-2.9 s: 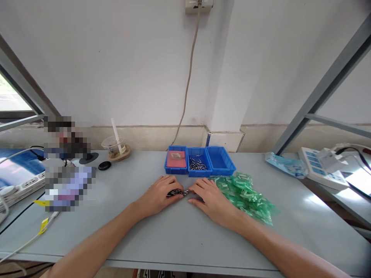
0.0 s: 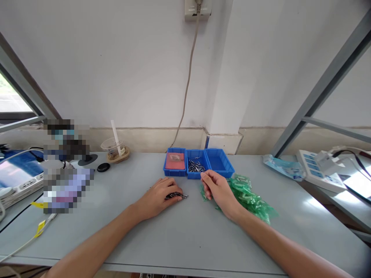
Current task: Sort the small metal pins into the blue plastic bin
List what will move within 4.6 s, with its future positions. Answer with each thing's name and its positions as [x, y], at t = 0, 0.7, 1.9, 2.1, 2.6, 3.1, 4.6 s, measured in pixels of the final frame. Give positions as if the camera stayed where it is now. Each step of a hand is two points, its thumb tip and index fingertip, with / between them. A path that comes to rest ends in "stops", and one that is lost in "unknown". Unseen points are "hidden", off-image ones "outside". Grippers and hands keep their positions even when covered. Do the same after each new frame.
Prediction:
small metal pin: [185, 196] [187, 197] [197, 185] [198, 179] [192, 180] [197, 177] hidden
right hand: [201, 171]/[206, 184] [192, 195]/[192, 199] [199, 179]/[196, 185] [203, 175]/[196, 178] [196, 181]/[196, 181] [199, 177]/[197, 182] [188, 192]/[186, 197]

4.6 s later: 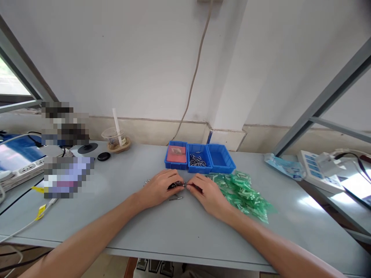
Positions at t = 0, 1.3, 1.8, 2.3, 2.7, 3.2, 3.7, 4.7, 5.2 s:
small metal pin: [185, 185] [195, 183] [195, 182] [197, 176] [197, 180] [204, 174] [198, 171] [201, 171] hidden
left hand: [184, 187]/[183, 187] [174, 206]/[176, 173] [184, 207]/[187, 178] [187, 201]/[185, 189] [188, 196]/[189, 182] [186, 194]/[181, 190] [185, 192]/[181, 190] [183, 188]/[181, 188] [183, 187]/[180, 188]
right hand: [190, 185]/[187, 190] [202, 186]/[201, 187] [202, 185]/[201, 185] [205, 181]/[208, 183] [205, 178]/[207, 180] [205, 171]/[207, 176] [201, 174]/[210, 181] [201, 172]/[203, 177] [196, 174]/[196, 167]

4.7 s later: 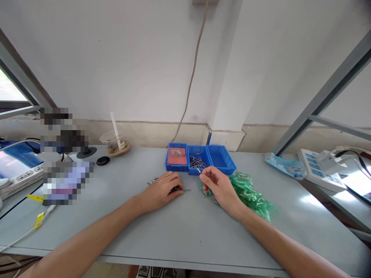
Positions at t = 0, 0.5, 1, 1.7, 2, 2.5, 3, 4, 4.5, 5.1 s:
small metal pin: [187, 190] [187, 190] [185, 190] [193, 178] [195, 173] [194, 174] [197, 173] hidden hidden hidden
left hand: [183, 190]/[181, 191] [183, 189]/[181, 190] [185, 190]/[181, 191] [183, 207]/[184, 186] [182, 195]/[180, 187] [183, 192]/[177, 189] [183, 189]/[178, 189] [185, 201]/[184, 182] [182, 190]/[180, 189] [180, 189]/[181, 189]
right hand: [201, 174]/[204, 178] [196, 177]/[196, 169] [192, 189]/[191, 193] [199, 180]/[200, 182] [201, 175]/[198, 180] [198, 177]/[201, 179] [201, 171]/[206, 183] [190, 192]/[189, 193] [195, 186]/[189, 185] [200, 180]/[196, 183]

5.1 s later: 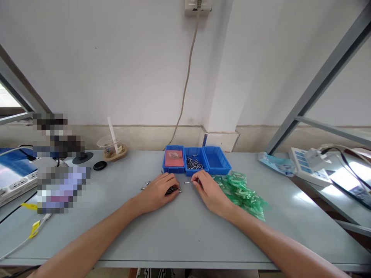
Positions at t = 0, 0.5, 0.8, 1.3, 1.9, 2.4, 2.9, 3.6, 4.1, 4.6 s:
small metal pin: [188, 182] [189, 180] [190, 180] [194, 177] [196, 174] [190, 176] [195, 172] hidden hidden hidden
left hand: [178, 191]/[179, 191] [178, 189]/[181, 189] [178, 188]/[179, 190] [178, 188]/[179, 190] [179, 190]/[180, 190] [179, 191]/[180, 190] [179, 191]/[179, 190] [179, 202]/[179, 185] [176, 191]/[175, 188] [177, 191]/[176, 189]
right hand: [196, 181]/[193, 184] [197, 180]/[191, 183] [197, 181]/[195, 184] [199, 178]/[194, 180] [200, 174]/[195, 176] [196, 178]/[195, 179] [198, 176]/[197, 177] [198, 172]/[195, 171] [188, 197]/[181, 193] [189, 193]/[184, 194]

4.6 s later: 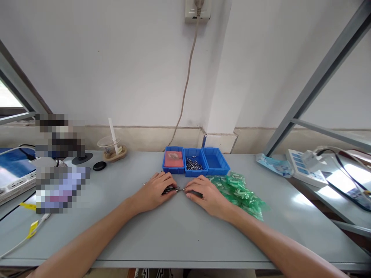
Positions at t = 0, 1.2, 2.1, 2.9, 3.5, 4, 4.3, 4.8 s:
small metal pin: hidden [183, 186] [185, 187] [188, 192] [188, 192] [184, 197] [186, 191] [187, 186]
left hand: [176, 191]/[175, 190] [178, 195]/[177, 189] [176, 193]/[176, 184] [176, 194]/[177, 186] [177, 195]/[177, 186] [177, 197]/[179, 187] stops
right hand: [188, 193]/[184, 194] [189, 193]/[186, 191] [194, 192]/[185, 190] [194, 189]/[192, 191] [193, 187]/[192, 193] [189, 193]/[185, 198] [191, 186]/[189, 191] [192, 183]/[192, 192]

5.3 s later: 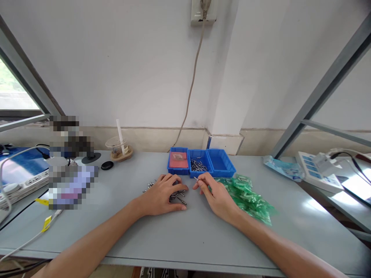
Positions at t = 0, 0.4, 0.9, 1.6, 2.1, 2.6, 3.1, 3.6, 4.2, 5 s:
small metal pin: [196, 179] [195, 179] [199, 179] [199, 184] [196, 181] [193, 181] [197, 177] [200, 174] stops
left hand: [187, 210]/[189, 192] [184, 199]/[186, 195] [182, 194]/[183, 193] [180, 194]/[182, 193] [182, 195]/[183, 194] [183, 196]/[184, 195] [184, 198]/[183, 195] [184, 198]/[184, 195] [184, 197]/[182, 196] [183, 196]/[181, 196]
right hand: [201, 181]/[198, 185] [201, 181]/[197, 184] [202, 180]/[199, 182] [198, 184]/[201, 186] [199, 181]/[193, 182] [196, 184]/[197, 184] [200, 179]/[197, 182] [202, 175]/[200, 178] stops

